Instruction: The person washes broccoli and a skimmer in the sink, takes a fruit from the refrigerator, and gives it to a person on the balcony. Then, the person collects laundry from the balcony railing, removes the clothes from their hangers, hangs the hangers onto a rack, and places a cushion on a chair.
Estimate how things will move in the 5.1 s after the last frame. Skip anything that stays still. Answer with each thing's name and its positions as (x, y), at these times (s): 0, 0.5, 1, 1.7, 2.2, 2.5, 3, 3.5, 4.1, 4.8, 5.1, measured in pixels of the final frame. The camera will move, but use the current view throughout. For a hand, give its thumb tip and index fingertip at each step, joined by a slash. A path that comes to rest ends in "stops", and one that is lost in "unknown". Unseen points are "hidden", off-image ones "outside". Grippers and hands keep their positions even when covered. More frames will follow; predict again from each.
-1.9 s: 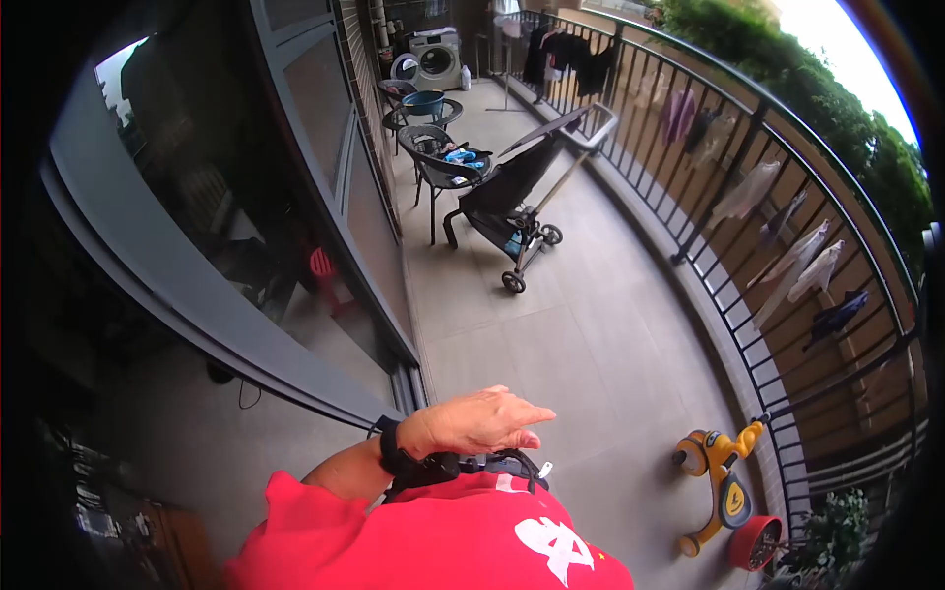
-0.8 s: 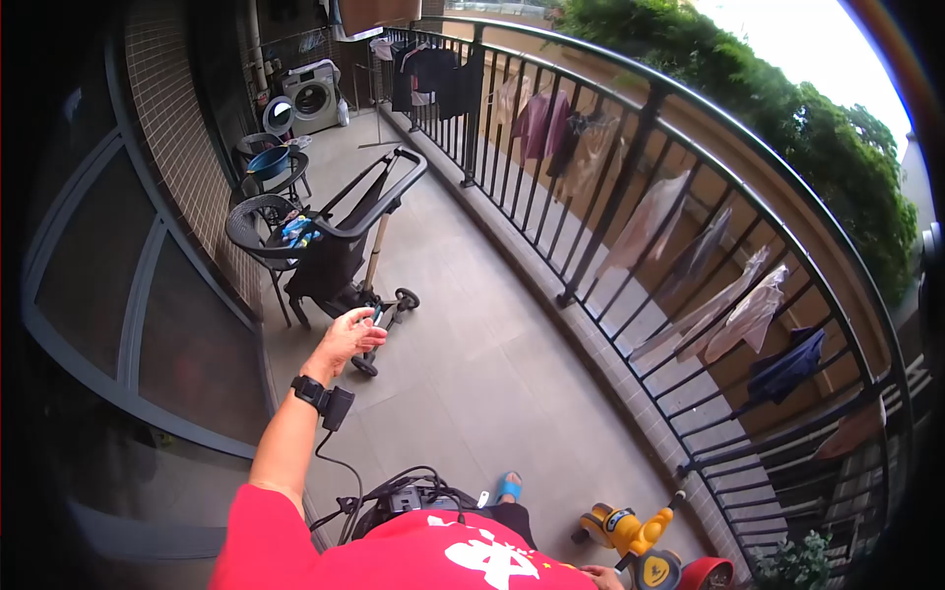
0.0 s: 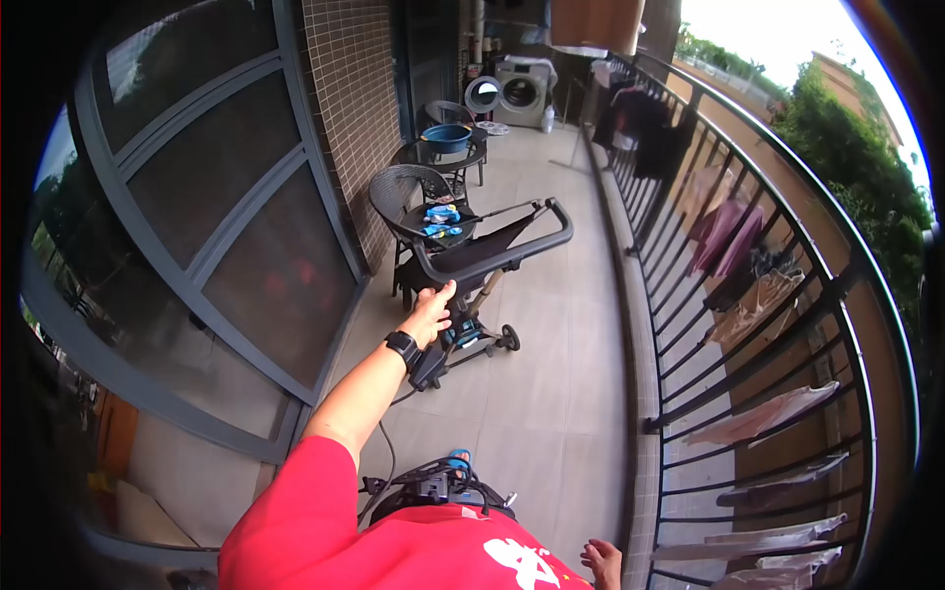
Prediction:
black baby stroller: (470, 280) (476, 266) (420, 278) (421, 293) stops
left hand: (453, 279)/(444, 291) (429, 243)/(428, 254) (337, 234)/(329, 243) unknown
right hand: (592, 549)/(592, 543) (566, 445)/(569, 442) (564, 418)/(563, 417) unknown

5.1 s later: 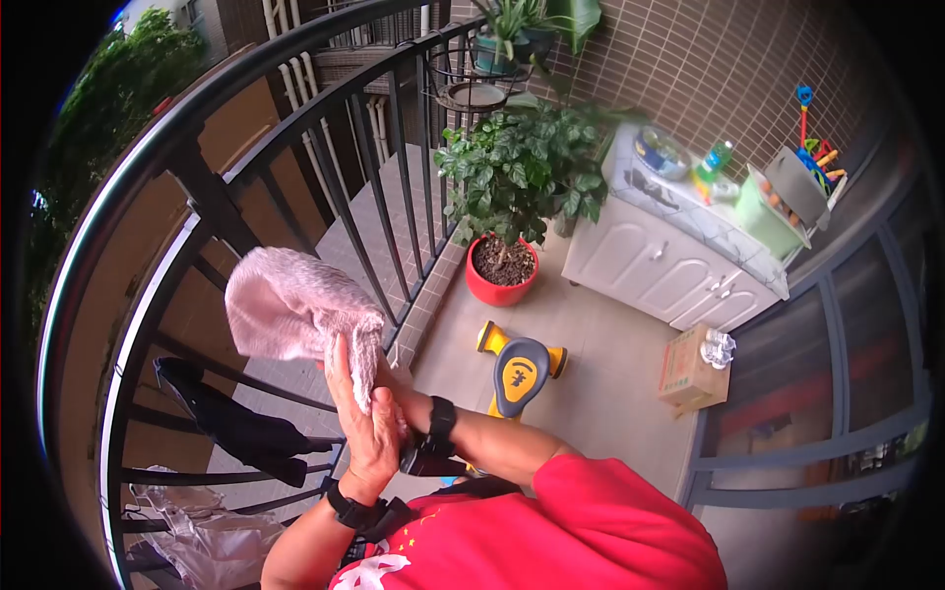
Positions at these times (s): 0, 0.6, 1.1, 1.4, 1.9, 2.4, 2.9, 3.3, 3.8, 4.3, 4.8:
small pink towel: (307, 313) (386, 297) (294, 141) (305, 185) (331, 167) stops
bundle of children's clothes: (214, 487) (214, 487) (214, 487) (214, 487) (214, 487) (287, 458) (244, 486) (227, 535) outside outside outside
bunch of clothes hangers: hidden hidden hidden hidden hidden hidden (153, 564) outside hidden hidden hidden
left hand: (383, 389)/(342, 339) (393, 415)/(397, 381) (319, 516)/(303, 473) (291, 558)/(265, 524) outside/(229, 578) outside outside unknown
right hand: (348, 346)/(345, 328) (393, 306)/(375, 305) (243, 146)/(253, 130) (244, 140)/(245, 137) (161, 416)/(157, 403) (159, 519)/(154, 519) (156, 576)/(152, 568) unknown

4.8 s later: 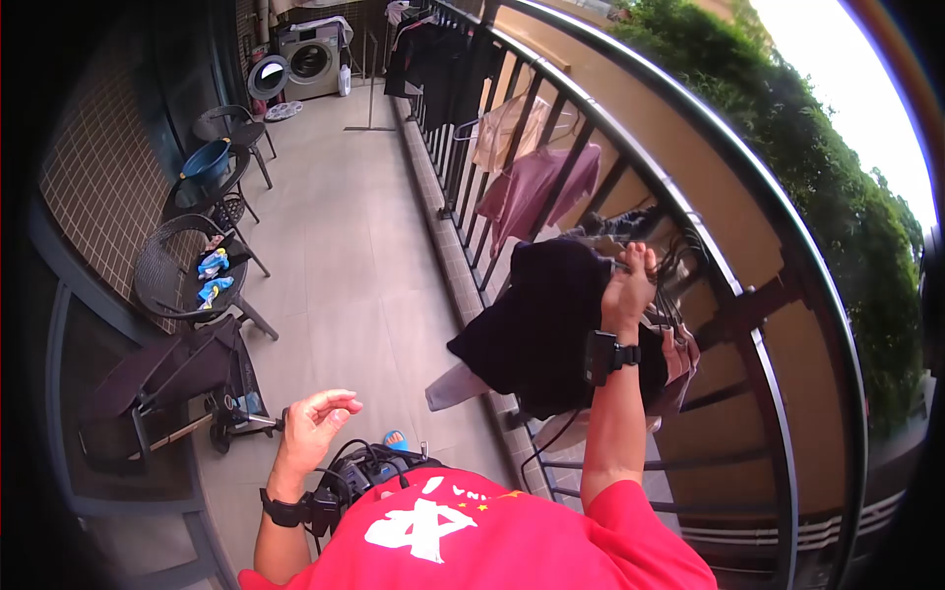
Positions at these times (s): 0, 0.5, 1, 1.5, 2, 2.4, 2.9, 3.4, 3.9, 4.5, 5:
bundle of children's clothes: (561, 324) (549, 258) (555, 240) (554, 202) (508, 226) (368, 262) (289, 374) (216, 544) outside hidden hidden
mauve pink shirt: (539, 192) (539, 192) (539, 192) (554, 162) (441, 233) (357, 288) (316, 411) (259, 559) outside outside hidden
bunch of clothes hangers: (660, 273) (651, 216) (633, 221) (622, 180) (502, 200) (373, 213) (274, 356) (204, 503) hidden hidden hidden
left hand: (346, 409)/(352, 396) (347, 268)/(356, 263) (497, 142)/(503, 129) (559, 120)/(558, 130) (478, 201)/(476, 196) (364, 242)/(358, 230) (195, 518)/(190, 508) outside unknown
right hand: (636, 249)/(648, 245) (638, 202)/(635, 194) (622, 206)/(632, 200) (608, 176)/(611, 170) (475, 200)/(472, 197) (368, 249)/(364, 251) (290, 372)/(277, 351) (208, 511)/(195, 510) unknown

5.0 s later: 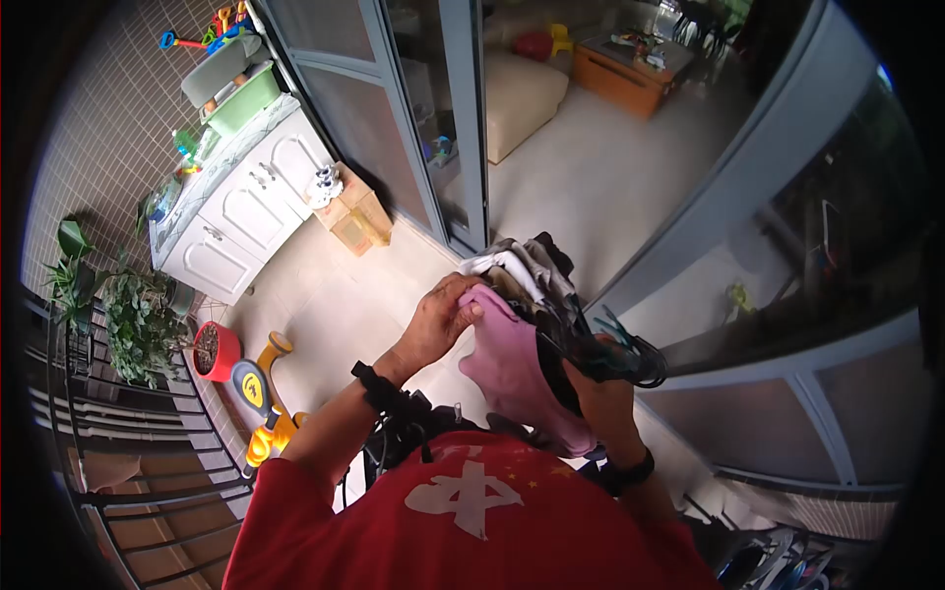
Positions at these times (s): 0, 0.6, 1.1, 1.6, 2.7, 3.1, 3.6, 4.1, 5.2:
bundle of children's clothes: (529, 332) (554, 128) (593, 84) (611, 35) (548, 0) outside outside outside outside
mauve pink shirt: (514, 369) (544, 132) (585, 87) (602, 34) (545, 2) (546, 3) outside outside outside
bunch of clothes hangers: (613, 354) (629, 113) (629, 65) (645, 31) outside outside outside outside outside
left hand: (483, 305)/(480, 285) (526, 86)/(527, 107) (549, 55)/(550, 71) (585, 19)/(586, 26) outside outside outside outside outside
right hand: (567, 360)/(581, 341) (591, 123)/(602, 115) (609, 66)/(613, 68) (634, 30)/(636, 34) outside outside outside outside outside

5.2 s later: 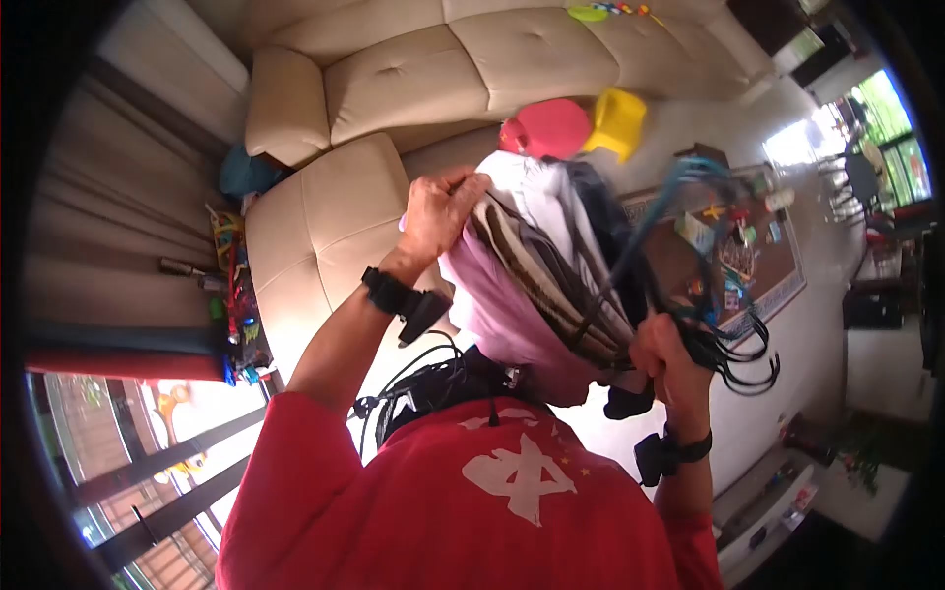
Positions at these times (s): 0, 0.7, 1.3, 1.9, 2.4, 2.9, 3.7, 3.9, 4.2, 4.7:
bundle of children's clothes: (539, 273) (426, 23) outside outside outside outside outside outside outside hidden
mauve pink shirt: (499, 317) (394, 37) outside outside outside outside outside outside outside hidden
bunch of clothes hangers: (694, 288) (504, 85) outside outside outside outside outside (601, 32) (611, 148) (578, 313)
left hand: (485, 184)/(487, 187) (453, 38)/(450, 40) outside outside outside outside outside outside (590, 12)/(599, 18) (707, 130)/(730, 148)
right hand: (655, 316)/(648, 324) (523, 93)/(519, 75) outside outside outside outside outside/(617, 2) (602, 25)/(615, 37) (605, 147)/(608, 149) (576, 310)/(578, 319)

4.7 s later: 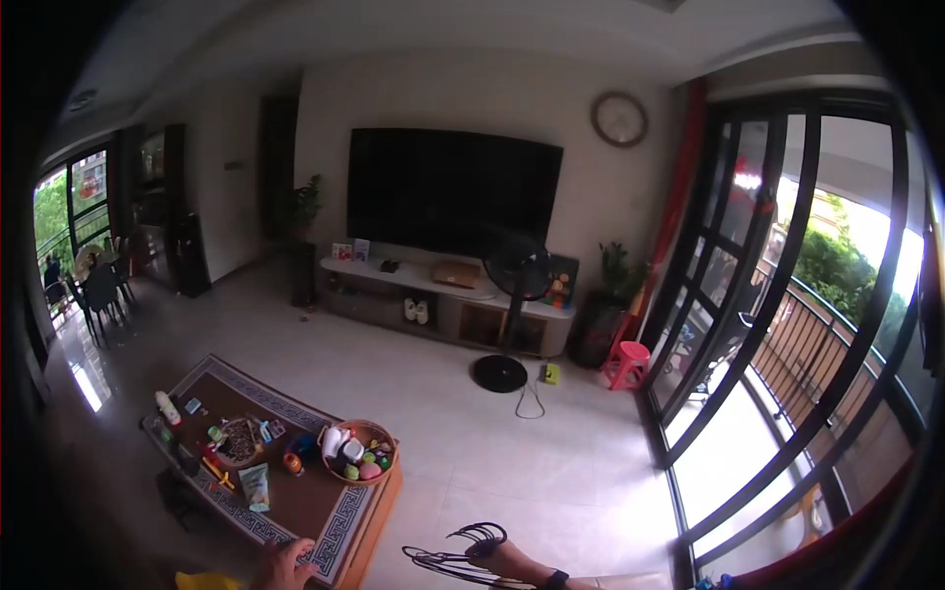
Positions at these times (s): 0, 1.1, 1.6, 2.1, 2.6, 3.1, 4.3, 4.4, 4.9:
bunch of clothes hangers: (465, 556) (581, 460) (637, 376) (670, 357) (724, 371) (767, 382) (808, 377) (809, 375) (807, 363)
left hand: (310, 567)/(308, 544) (535, 353)/(542, 347) (645, 369)/(643, 364) (685, 355)/(685, 352) (737, 369)/(736, 372) (777, 373)/(776, 377) (811, 371)/(812, 369) (812, 370)/(812, 368) (808, 355)/(808, 356)
right hand: (467, 558)/(467, 553) (578, 468)/(583, 469) (627, 388)/(629, 388) (663, 370)/(666, 369) (721, 372)/(722, 373) (769, 381)/(768, 383) (809, 377)/(809, 377) (810, 376)/(810, 377) (806, 366)/(807, 369)

